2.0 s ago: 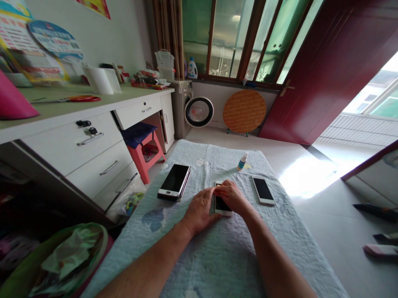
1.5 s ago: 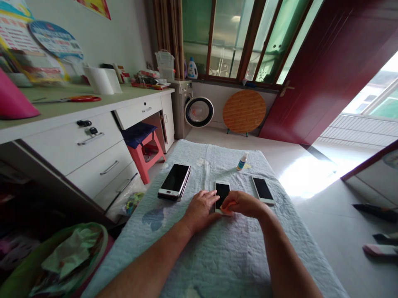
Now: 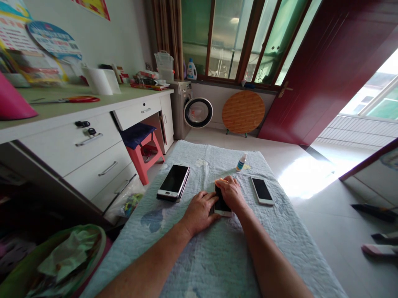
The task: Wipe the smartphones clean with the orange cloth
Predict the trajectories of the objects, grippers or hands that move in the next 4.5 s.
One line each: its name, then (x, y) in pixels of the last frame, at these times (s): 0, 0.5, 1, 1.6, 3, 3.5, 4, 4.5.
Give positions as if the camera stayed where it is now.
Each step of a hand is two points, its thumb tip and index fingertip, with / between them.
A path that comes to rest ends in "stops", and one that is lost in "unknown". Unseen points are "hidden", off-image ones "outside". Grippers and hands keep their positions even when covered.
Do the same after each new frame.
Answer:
small orange cloth: (220, 182) (219, 181) (228, 184) (223, 188) (218, 181) (223, 184) (221, 188) (227, 184)
right hand: (220, 185)/(216, 186) (219, 185)/(217, 188) (230, 185)/(226, 187) (224, 190)/(220, 191) (219, 188)/(214, 185) (224, 186)/(221, 187) (222, 191)/(217, 193) (228, 186)/(225, 186)

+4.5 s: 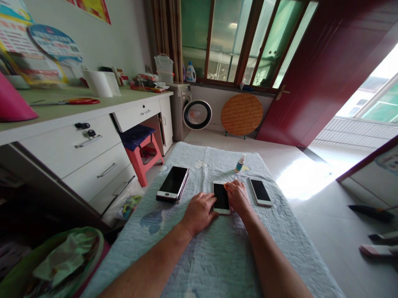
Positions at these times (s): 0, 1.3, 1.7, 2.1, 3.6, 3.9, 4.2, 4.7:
small orange cloth: (226, 185) (225, 187) (215, 185) (220, 183) (225, 187) (225, 185) stops
right hand: (227, 187)/(224, 188) (226, 190)/(223, 189) (215, 189)/(211, 189) (222, 187)/(218, 186) (227, 188)/(223, 188) (226, 186)/(223, 185) (227, 184)/(223, 184) (212, 184)/(209, 188)

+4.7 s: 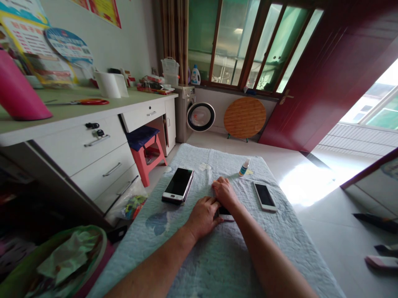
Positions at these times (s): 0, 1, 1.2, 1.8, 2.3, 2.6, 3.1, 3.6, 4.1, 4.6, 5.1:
small orange cloth: (227, 186) (222, 184) (217, 183) (230, 187) (232, 197) (235, 206) (233, 198) (236, 210) (233, 212) (230, 197) (226, 207)
right hand: (217, 187)/(213, 190) (225, 184)/(222, 185) (220, 184)/(217, 186) (232, 186)/(229, 186) (232, 197)/(230, 197) (235, 206)/(231, 207) (232, 198)/(229, 196) (236, 211)/(232, 212) (233, 213)/(228, 216) (230, 197)/(226, 197) (227, 208)/(221, 209)

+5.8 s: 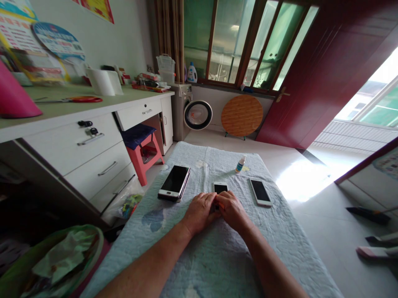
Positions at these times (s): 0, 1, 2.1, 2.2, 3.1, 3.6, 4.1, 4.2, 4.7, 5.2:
small orange cloth: (218, 206) (221, 205) (230, 209) (229, 208) (232, 207) (216, 204) (215, 204) (215, 204) (214, 204) (214, 199)
left hand: (222, 212)/(219, 195) (221, 213)/(218, 196) (222, 215)/(218, 199) (222, 215)/(218, 199) (220, 215)/(217, 199) (219, 214)/(216, 191) (218, 213)/(216, 186) (216, 213)/(215, 185) (218, 212)/(212, 182) (220, 212)/(212, 183)
right hand: (219, 204)/(214, 206) (224, 206)/(219, 209) (230, 210)/(225, 214) (229, 210)/(225, 213) (233, 210)/(227, 212) (218, 202)/(215, 206) (215, 187)/(214, 191) (215, 189)/(214, 194) (218, 205)/(215, 209) (217, 189)/(215, 194)

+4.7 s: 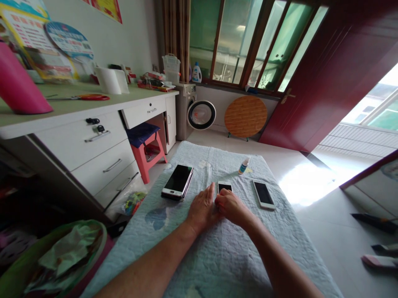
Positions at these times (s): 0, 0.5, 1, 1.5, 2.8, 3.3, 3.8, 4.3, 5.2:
small orange cloth: (217, 204) (217, 199) (217, 195) (217, 190) hidden (236, 208) (229, 210) (235, 211) (233, 211)
left hand: (221, 213)/(215, 183) (223, 213)/(215, 184) (222, 213)/(214, 183) (221, 212)/(219, 198) (222, 210)/(224, 198) stops
right hand: (221, 206)/(218, 210) (220, 190)/(218, 195) (219, 193)/(218, 198) (221, 190)/(216, 193) (222, 209)/(218, 212) (236, 208)/(231, 210) (230, 210)/(225, 213) (236, 211)/(232, 213) (234, 211)/(231, 213)

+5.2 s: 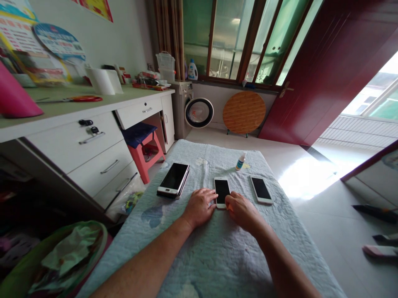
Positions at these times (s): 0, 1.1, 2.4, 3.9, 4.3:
small orange cloth: (229, 207) (227, 210) (218, 209) (216, 208) (227, 208)
right hand: (231, 207)/(227, 209) (227, 209)/(224, 211) (220, 209)/(216, 212) (218, 207)/(215, 207) (231, 208)/(227, 210)

